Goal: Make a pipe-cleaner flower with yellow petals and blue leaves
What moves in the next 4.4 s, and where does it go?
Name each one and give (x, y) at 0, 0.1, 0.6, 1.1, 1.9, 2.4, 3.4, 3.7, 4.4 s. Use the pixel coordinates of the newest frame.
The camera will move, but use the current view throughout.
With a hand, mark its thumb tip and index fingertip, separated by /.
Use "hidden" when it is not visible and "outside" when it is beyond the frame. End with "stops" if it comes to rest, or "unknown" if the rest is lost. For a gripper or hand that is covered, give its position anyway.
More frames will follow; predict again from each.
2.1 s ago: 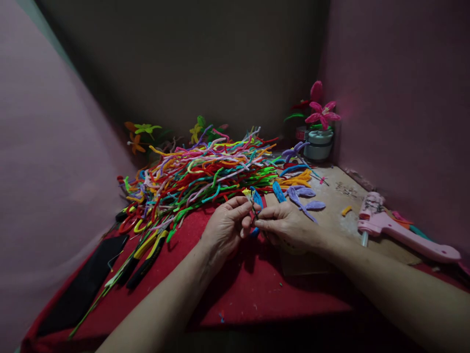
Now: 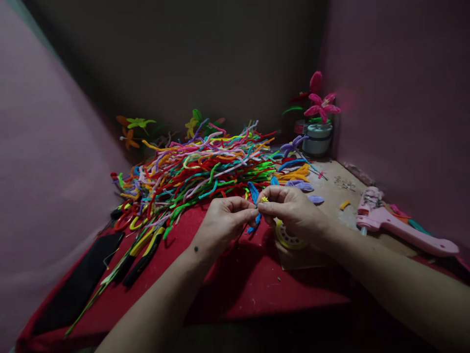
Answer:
yellow stamen bunch on a wire stem: (263, 202) (263, 204) (247, 196) (250, 200) (242, 194) (244, 195) (253, 197) (253, 198) (259, 207)
yellowish clear tape roll: (290, 234) (290, 234) (284, 230) (284, 224) (270, 222) hidden hidden hidden (269, 226)
left hand: (261, 211)/(260, 217) (261, 213)/(259, 219) (248, 204)/(244, 207) (252, 211)/(255, 211) (244, 202)/(242, 204) (246, 202)/(245, 204) (256, 204)/(255, 206) (254, 205)/(254, 208) (259, 219)/(256, 223)
right hand: (257, 207)/(261, 209) (257, 208)/(261, 211) (280, 242)/(269, 225) (280, 229)/(269, 218) (252, 216)/(255, 224) (252, 203)/(256, 211) (254, 198)/(257, 207) (255, 202)/(253, 203) (257, 219)/(256, 214)

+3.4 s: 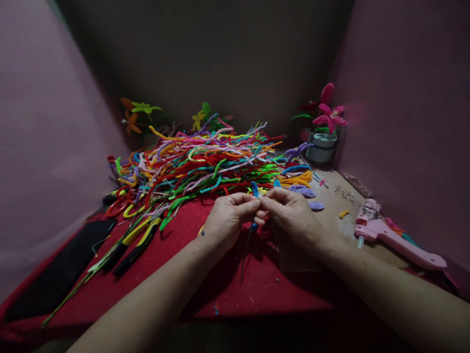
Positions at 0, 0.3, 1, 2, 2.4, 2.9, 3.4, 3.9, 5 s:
yellow stamen bunch on a wire stem: (261, 196) (261, 196) (267, 206) (268, 199) (255, 187) (259, 190) (263, 194) (255, 189) (250, 190)
left hand: (263, 203)/(261, 205) (261, 204)/(260, 207) (266, 217)/(262, 221) (263, 205)/(265, 213) (258, 196)/(259, 202) (264, 200)/(261, 205) (265, 203)/(263, 208) (261, 198)/(261, 205) (262, 201)/(257, 210)
right hand: (262, 197)/(263, 206) (262, 200)/(259, 202) (264, 217)/(263, 212) (266, 208)/(266, 203) (268, 202)/(264, 197) (269, 203)/(266, 199) (268, 204)/(266, 199) (268, 205)/(264, 198) (262, 209)/(261, 210)

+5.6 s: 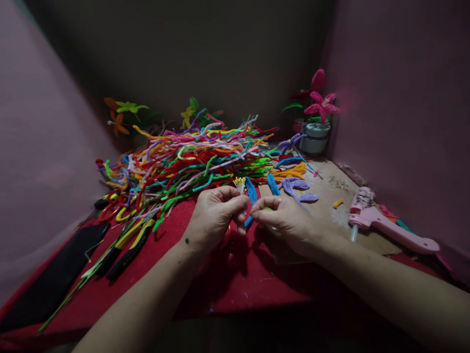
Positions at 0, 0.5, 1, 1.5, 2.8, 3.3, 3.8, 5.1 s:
yellow stamen bunch on a wire stem: (240, 186) (240, 187) (245, 187) (252, 195) (253, 194) (259, 197) (258, 197) (264, 200)
yellowish clear tape roll: (273, 227) (274, 229) (278, 221) (277, 221) (271, 223) (272, 218) (272, 221) (278, 218)
left hand: (252, 198)/(247, 208) (252, 198)/(246, 207) (256, 202)/(253, 208) (257, 207)/(257, 210) (252, 199)/(252, 209) (256, 203)/(253, 216) (255, 205)/(257, 212) (254, 209)/(260, 211)
right hand: (251, 216)/(253, 215) (250, 221)/(254, 220) (259, 198)/(257, 204) (256, 199)/(262, 209) (254, 203)/(251, 206) (256, 207)/(256, 202) (257, 207)/(249, 202) (260, 203)/(254, 191)

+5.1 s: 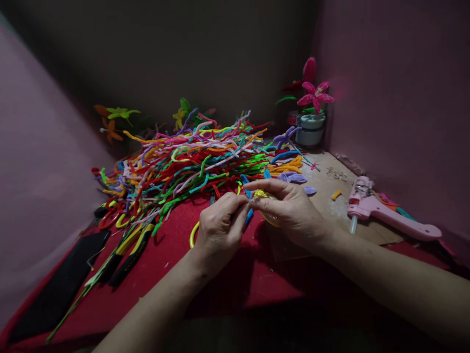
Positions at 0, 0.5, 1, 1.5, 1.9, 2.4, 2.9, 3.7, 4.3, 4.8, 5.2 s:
yellow stamen bunch on a wire stem: (258, 197) (245, 187) (245, 188) (246, 190) (246, 189) (250, 192) (243, 187) (245, 191) (248, 192) (249, 194) (250, 196)
yellowish clear tape roll: (272, 215) (269, 213) (269, 217) (270, 223) (272, 220) (273, 218) (271, 224) (265, 224) (268, 221) stops
left hand: (249, 207)/(255, 209) (245, 196)/(247, 201) (242, 197)/(245, 201) (241, 201)/(246, 204) (241, 200)/(245, 205) (247, 202)/(249, 206) (242, 198)/(242, 205) (243, 199)/(243, 203) (246, 200)/(245, 206) (250, 205)/(247, 213) (252, 206)/(249, 218)
right hand: (253, 201)/(247, 189) (249, 202)/(250, 189) (253, 201)/(255, 196) (251, 204)/(252, 213) (252, 205)/(246, 198) (251, 202)/(251, 199) (247, 216)/(246, 199) (247, 205)/(242, 209) (250, 203)/(247, 202) (251, 202)/(251, 208) (252, 205)/(251, 206)

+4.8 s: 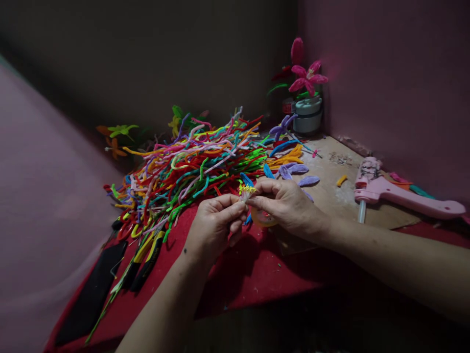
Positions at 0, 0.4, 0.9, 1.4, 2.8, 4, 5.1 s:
left hand: (248, 203)/(246, 211) (249, 204)/(248, 216) (249, 201)/(244, 199) (237, 195)/(239, 200) (243, 204)/(247, 205) (246, 204)/(247, 207) (250, 205)/(245, 205)
right hand: (249, 200)/(249, 205) (250, 203)/(249, 203) (248, 198)/(250, 200) (249, 193)/(251, 193) (248, 197)/(248, 199) stops

